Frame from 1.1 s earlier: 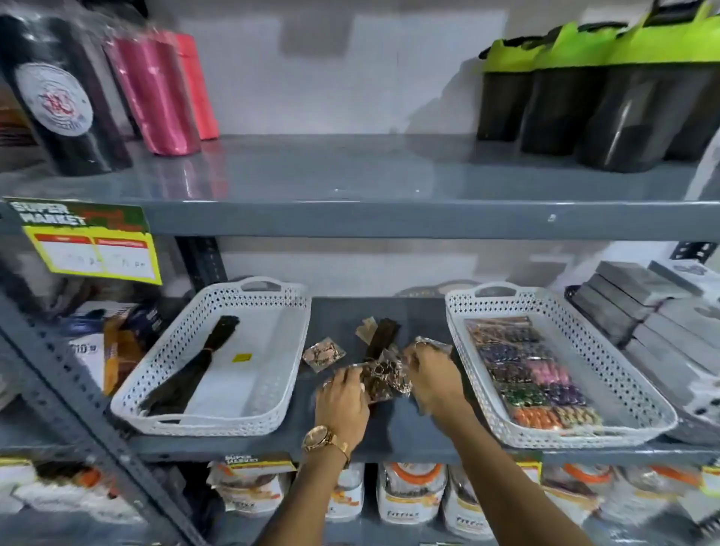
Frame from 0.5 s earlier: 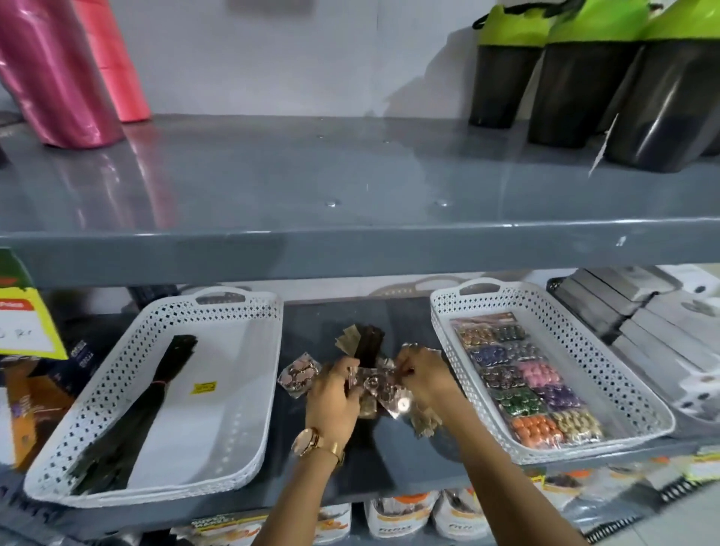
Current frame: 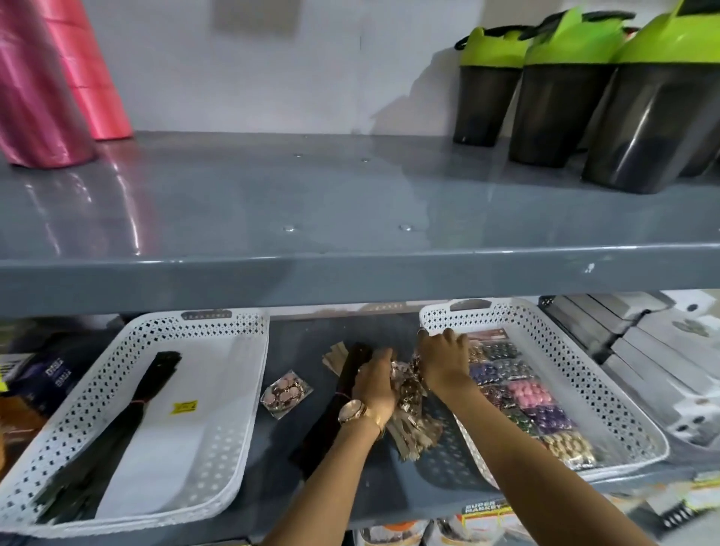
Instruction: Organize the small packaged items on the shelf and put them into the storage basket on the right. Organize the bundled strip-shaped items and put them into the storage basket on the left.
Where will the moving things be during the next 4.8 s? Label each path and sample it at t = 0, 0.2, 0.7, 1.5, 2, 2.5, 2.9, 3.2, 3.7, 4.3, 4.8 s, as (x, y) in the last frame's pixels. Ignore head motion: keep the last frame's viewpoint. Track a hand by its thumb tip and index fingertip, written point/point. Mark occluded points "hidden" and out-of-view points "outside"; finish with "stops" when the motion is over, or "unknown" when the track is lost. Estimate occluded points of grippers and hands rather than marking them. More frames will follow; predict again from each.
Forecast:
packet of pale pink buttons: (286, 394) (286, 394) (354, 353) (388, 381) (388, 381) (388, 381) (388, 381) (391, 343) (555, 400) (580, 445) (580, 446)
packet of rose-gold buttons: (408, 385) (410, 384) (413, 381) (418, 377) (418, 377) (418, 377) (418, 377) (418, 377) (412, 346) (544, 454) (528, 455)
bundle of dark brown zippers: (335, 408) (345, 391) (333, 435) (332, 398) (314, 395) (264, 425) stops
bundle of beige zippers: (394, 411) (394, 411) (394, 411) (362, 402) (339, 423) (300, 421) stops
left hand: (387, 377)/(391, 356) (326, 389)/(321, 360) (359, 354)/(345, 339) (332, 398)/(314, 396) (323, 404)/(305, 395) (289, 430)/(285, 433) (374, 400)/(358, 379) (416, 383)/(399, 390) (418, 341)/(411, 351) (540, 410)/(548, 415) (498, 385)/(501, 387)
right hand: (432, 358)/(422, 335) (405, 364)/(400, 343) (373, 422)/(394, 385) (354, 406)/(370, 399) (343, 415)/(348, 414) (310, 406)/(313, 403) (390, 369)/(386, 341) (394, 334)/(395, 336) (561, 401)/(550, 391) (596, 434)/(571, 420) (564, 382)/(562, 385)

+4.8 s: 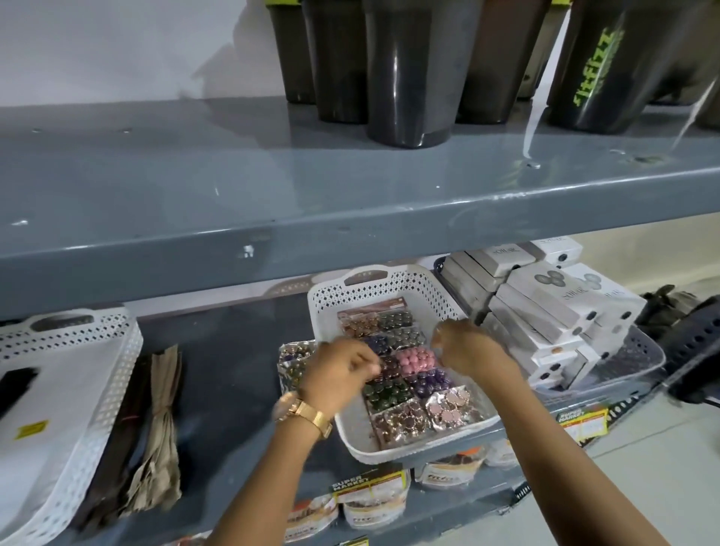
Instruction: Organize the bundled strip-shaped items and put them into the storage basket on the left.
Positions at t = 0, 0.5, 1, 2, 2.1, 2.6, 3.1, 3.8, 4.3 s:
packet of gold buttons: (291, 377) (276, 388) (234, 351) (390, 391) (380, 393) stops
packet of purple and gold buttons: (296, 352) (298, 356) (283, 319) (423, 369) (426, 373) (426, 373) (426, 373) (426, 373) hidden
bundle of dark brown zippers: (119, 439) (119, 439) (119, 439) (119, 439) (119, 439) (119, 439) (118, 434) (181, 431) outside
bundle of beige zippers: (159, 428) (159, 428) (159, 428) (159, 428) (159, 428) (159, 428) (174, 420) (216, 425) (65, 385)
left hand: (362, 361)/(366, 363) (289, 390)/(267, 367) (242, 349)/(236, 337) (386, 379)/(386, 366) (387, 379)/(384, 366) (251, 335)/(255, 330) (139, 423)/(147, 403) (170, 440)/(154, 397) outside
right hand: (433, 349)/(433, 351) (302, 332)/(293, 319) (295, 308)/(292, 306) (451, 350)/(453, 339) (452, 358)/(454, 346) (309, 329)/(309, 332) (189, 410)/(203, 400) (230, 426)/(238, 421) (70, 378)/(51, 366)

